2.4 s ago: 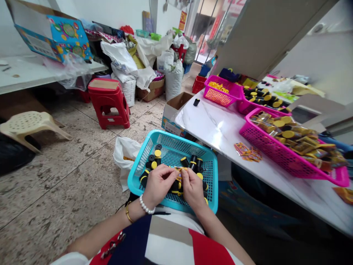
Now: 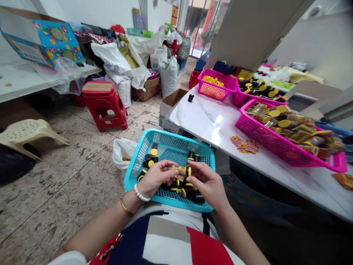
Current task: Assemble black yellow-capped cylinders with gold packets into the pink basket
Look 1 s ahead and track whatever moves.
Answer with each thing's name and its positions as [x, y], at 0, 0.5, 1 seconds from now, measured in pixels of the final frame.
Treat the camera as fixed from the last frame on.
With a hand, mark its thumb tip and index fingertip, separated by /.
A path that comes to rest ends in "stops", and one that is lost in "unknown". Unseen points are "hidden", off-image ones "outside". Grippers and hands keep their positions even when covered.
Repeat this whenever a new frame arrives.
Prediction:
left hand: [179, 170]/[178, 166] [186, 181]/[189, 171] [185, 171]/[184, 175]
right hand: [187, 177]/[187, 163] [187, 180]/[187, 172] [189, 177]/[189, 173]

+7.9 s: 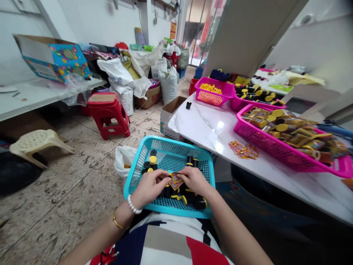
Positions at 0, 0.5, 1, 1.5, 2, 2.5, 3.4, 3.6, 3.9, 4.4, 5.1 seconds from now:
gold printed packet sleeve: [175, 179] [177, 174] [177, 178] [177, 183] [175, 178] [175, 180] [169, 168] [165, 168] [168, 168] [166, 171] [168, 175]
black yellow-capped cylinder: hidden hidden hidden hidden hidden hidden [188, 159] [180, 165] [179, 165] [174, 170] [174, 176]
left hand: [171, 178]/[171, 177] [176, 176]/[176, 173] [175, 180]/[175, 177] [173, 181]/[175, 185] [173, 175]/[173, 179] [170, 175]/[173, 178] [164, 167]/[164, 168] [162, 166]/[161, 167] [165, 167]/[164, 167] [164, 167]/[163, 169] [164, 168]/[164, 171]
right hand: [179, 174]/[176, 176] [181, 174]/[180, 174] [181, 177]/[172, 168] [185, 177]/[182, 169] [183, 176]/[180, 173] [180, 174]/[178, 184] [185, 161]/[189, 158] [182, 165]/[180, 160] [181, 170]/[176, 158] [176, 174]/[169, 159] [174, 177]/[173, 172]

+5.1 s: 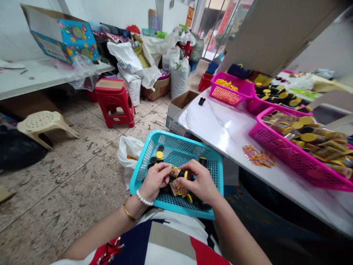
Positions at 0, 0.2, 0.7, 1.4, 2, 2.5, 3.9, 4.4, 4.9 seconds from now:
gold printed packet sleeve: [175, 172] [177, 170] [176, 184] [179, 179] [182, 181] [182, 184] hidden hidden hidden
black yellow-capped cylinder: [183, 174] [185, 174] [182, 184] [181, 179] [185, 183] [183, 185] hidden hidden hidden
left hand: [173, 165]/[172, 168] [176, 169]/[174, 164] [186, 182]/[183, 180] [186, 181]/[186, 174] [184, 174]/[182, 181] [184, 173]/[182, 183] unknown
right hand: [182, 176]/[181, 171] [183, 181]/[183, 171] [185, 190]/[184, 172] [184, 183]/[185, 175] [189, 187]/[188, 180] [186, 188]/[186, 184] unknown

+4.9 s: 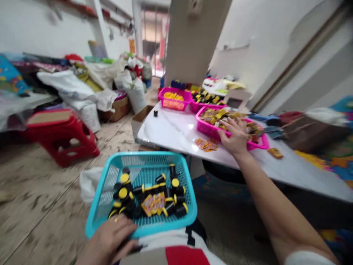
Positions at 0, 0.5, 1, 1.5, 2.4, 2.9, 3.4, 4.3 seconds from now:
gold printed packet sleeve: [159, 201] [159, 201] [146, 210] [147, 199] [157, 191] [150, 194] [152, 186] [149, 189]
right hand: [215, 132]/[213, 126] [165, 182]/[161, 181] [144, 206]/[148, 202] [149, 194]/[150, 197] [163, 185]/[161, 181] [151, 192]/[150, 193] [154, 179]/[155, 191] [151, 185]/[151, 195]

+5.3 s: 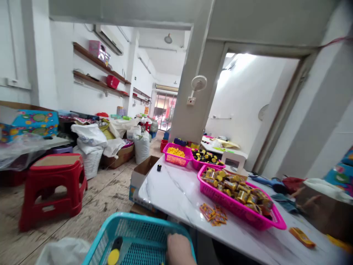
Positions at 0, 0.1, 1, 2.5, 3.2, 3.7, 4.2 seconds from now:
gold printed packet sleeve: outside outside [142, 263] outside outside outside outside
black yellow-capped cylinder: hidden hidden [155, 257] [155, 264] outside outside outside
right hand: [174, 245]/[169, 240] [172, 246]/[168, 239] [155, 258]/[157, 249] [154, 264]/[158, 261] outside/[159, 262] outside outside/[158, 263]

